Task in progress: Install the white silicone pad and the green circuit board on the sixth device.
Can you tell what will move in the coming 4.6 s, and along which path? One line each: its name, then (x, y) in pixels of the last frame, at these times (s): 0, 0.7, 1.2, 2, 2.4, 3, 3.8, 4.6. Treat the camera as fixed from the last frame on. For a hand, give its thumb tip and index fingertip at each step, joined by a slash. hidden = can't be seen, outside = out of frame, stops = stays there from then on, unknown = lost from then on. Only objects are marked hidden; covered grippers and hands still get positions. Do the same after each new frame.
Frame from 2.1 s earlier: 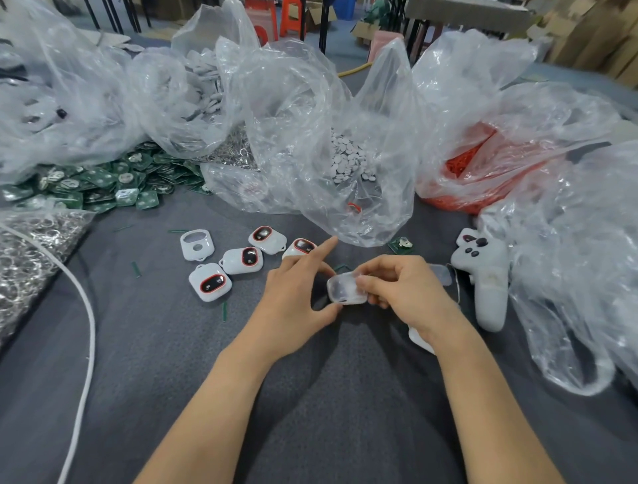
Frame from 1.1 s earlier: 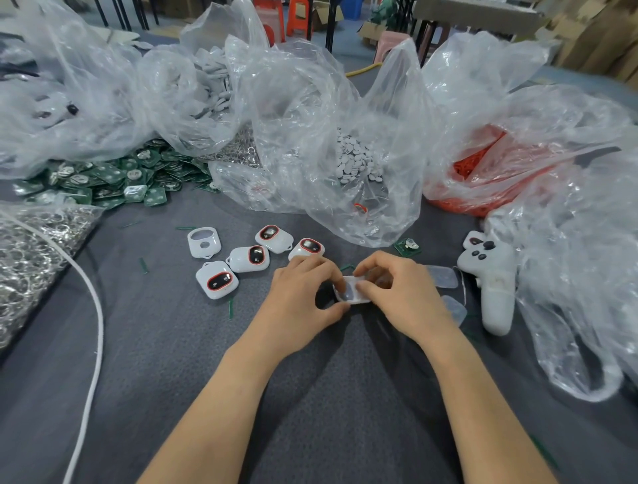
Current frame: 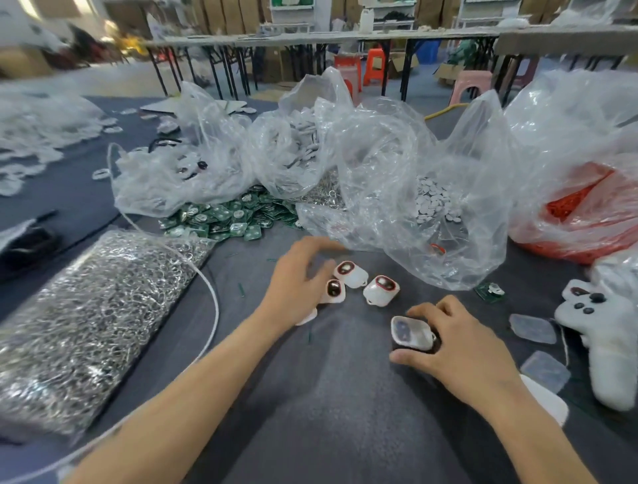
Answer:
green circuit board with coin battery: hidden (372, 247) (414, 300) (434, 298) (436, 300) (425, 315) (423, 322) (411, 335)
left hand: (329, 264)/(343, 249) (367, 255)/(367, 246) (403, 306)/(403, 307) (403, 340)/(405, 314) (393, 338)/(406, 309) (403, 348)/(410, 302) (410, 352)/(405, 301) (410, 355)/(396, 324)
right hand: (385, 355)/(403, 323) (426, 290)/(420, 291) (424, 299)/(421, 298) (442, 296)/(441, 287) (445, 301)/(443, 289) (436, 316)/(435, 307) (431, 315)/(425, 306) (417, 325)/(411, 317)

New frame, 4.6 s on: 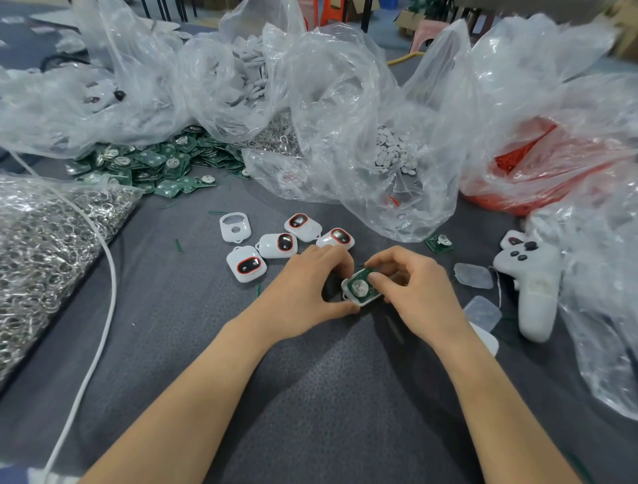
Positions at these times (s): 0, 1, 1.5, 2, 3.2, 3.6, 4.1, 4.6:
white device front shell: (362, 288) (362, 289) (360, 275) (360, 262) (360, 264) (359, 264) (357, 268) (360, 262)
green circuit board with coin battery: (363, 286) (362, 288) (360, 275) (360, 262) (360, 263) (359, 263) (358, 268) (360, 262)
left hand: (361, 306)/(349, 276) (364, 304)/(355, 276) (360, 277)/(366, 262) (352, 263)/(358, 261) (349, 262)/(349, 265) (353, 264)/(354, 264) (350, 266)/(350, 268) (353, 269)/(355, 258)
right hand: (369, 277)/(364, 268) (368, 280)/(374, 258) (367, 272)/(364, 249) (371, 261)/(362, 247) (365, 264)/(361, 256) (365, 266)/(360, 253) (363, 268)/(358, 260) (367, 263)/(362, 253)

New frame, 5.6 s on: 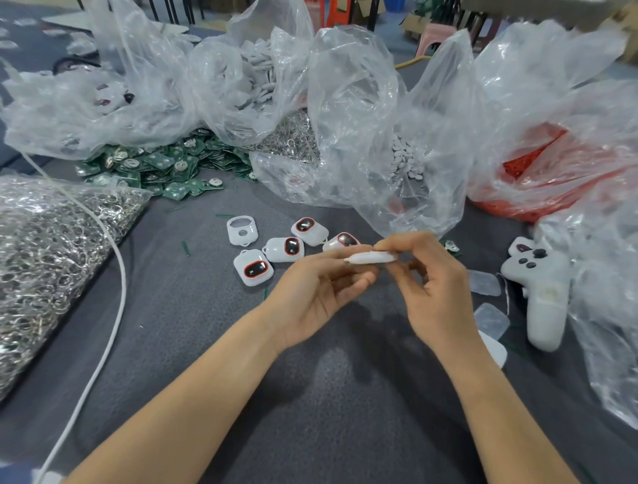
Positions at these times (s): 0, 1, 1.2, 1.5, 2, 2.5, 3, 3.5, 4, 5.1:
white device front shell: (371, 257) (375, 263) (375, 256) (378, 260) (368, 267) stops
left hand: (355, 263)/(375, 252) (360, 268)/(371, 255) (361, 260)/(372, 246) (361, 265)/(378, 252) (359, 268)/(362, 258) (356, 268)/(357, 262) (359, 272)/(362, 261) (361, 273)/(359, 265) (364, 274)/(359, 270) (361, 268)/(361, 262)
right hand: (383, 257)/(380, 249) (394, 263)/(380, 256) (392, 256)/(383, 248) (395, 254)/(386, 250) (372, 271)/(372, 251) (371, 266)/(372, 262) (367, 270)/(373, 258) (367, 268)/(374, 259) (373, 270)/(375, 258) (368, 269)/(371, 257)

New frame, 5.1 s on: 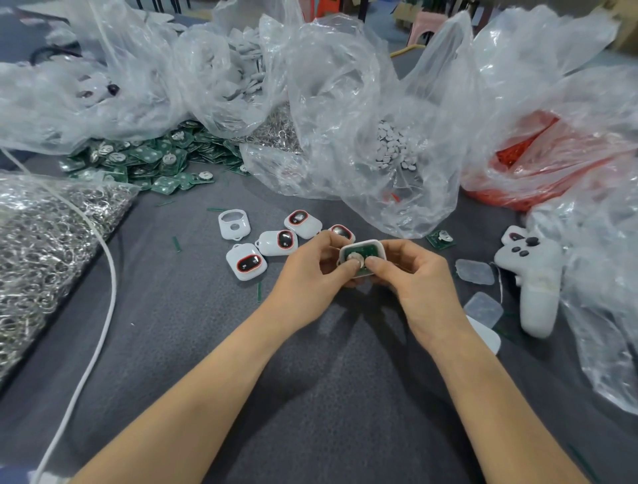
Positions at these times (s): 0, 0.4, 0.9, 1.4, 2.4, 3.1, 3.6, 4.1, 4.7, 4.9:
left hand: (356, 260)/(356, 254) (356, 264)/(356, 254) (357, 267)/(355, 255) (360, 266)/(356, 255) (348, 265)/(363, 259) (342, 261)/(362, 255) (344, 260)/(369, 253) (347, 259)/(365, 251) (356, 260)/(358, 260) (354, 264)/(354, 264)
right hand: (363, 261)/(366, 249) (364, 258)/(365, 248) (365, 257)/(366, 247) (366, 256)/(365, 247) (369, 257)/(365, 249) (367, 256)/(362, 234) (362, 264)/(357, 245) (360, 269)/(359, 251) (367, 258)/(366, 238) (365, 263)/(365, 252)

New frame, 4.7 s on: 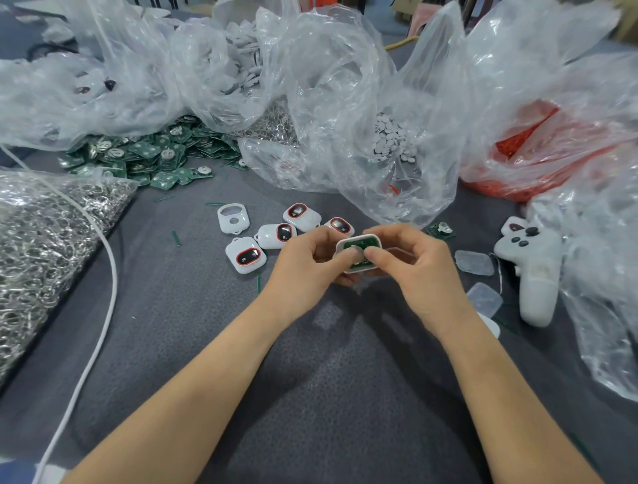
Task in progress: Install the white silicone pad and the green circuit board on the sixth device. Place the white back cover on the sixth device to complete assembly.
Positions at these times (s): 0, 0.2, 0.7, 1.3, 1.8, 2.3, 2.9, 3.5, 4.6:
white device front shell: (359, 253) (359, 258) (358, 258) (351, 266) stops
green circuit board with coin battery: (359, 252) (359, 258) (358, 257) (353, 264) stops
white back cover: hidden hidden hidden hidden hidden hidden hidden (363, 225) (401, 224)
left hand: (354, 252)/(356, 252) (352, 256)/(352, 256) (350, 255)/(352, 256) (230, 102)/(236, 87) (239, 99)/(233, 85) (218, 62)/(207, 83) (240, 37)/(243, 46) (351, 231)/(357, 232) (362, 289)/(352, 227)
right hand: (365, 250)/(364, 230) (364, 255)/(363, 244) (364, 256)/(363, 245) (354, 255)/(356, 249) (355, 252)/(357, 253) (356, 251)/(357, 251) (361, 249)/(360, 253) (390, 232)/(380, 224) (390, 239)/(408, 209)

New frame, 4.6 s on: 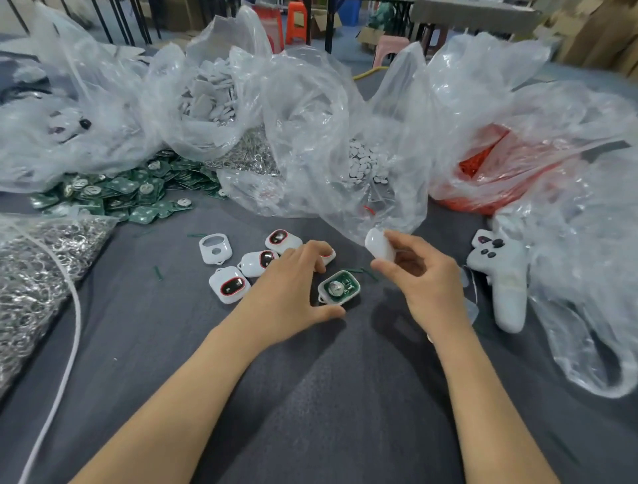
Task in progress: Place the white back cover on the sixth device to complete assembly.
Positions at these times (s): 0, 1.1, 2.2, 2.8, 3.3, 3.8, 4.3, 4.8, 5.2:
white device front shell: (339, 288) (337, 289) (341, 287) (345, 272) (350, 262) (348, 269) (353, 276) (345, 272) (342, 274)
white back cover: (379, 245) (340, 284) (341, 284) (345, 269) hidden hidden hidden hidden hidden
left hand: (347, 310)/(333, 250) (332, 290)/(330, 272) (334, 273)/(339, 274) (332, 274)/(339, 256) (332, 276)/(341, 267) (340, 275)/(336, 268) (345, 286)/(341, 277) (338, 280)/(345, 273) (336, 278)/(339, 275)
right hand: (370, 260)/(384, 230) (331, 303)/(335, 274) (346, 281)/(344, 274) (353, 274)/(350, 258) (361, 263)/(364, 244) (356, 268)/(354, 257) (353, 269)/(351, 266) (345, 276)/(344, 258) (345, 279)/(342, 252)

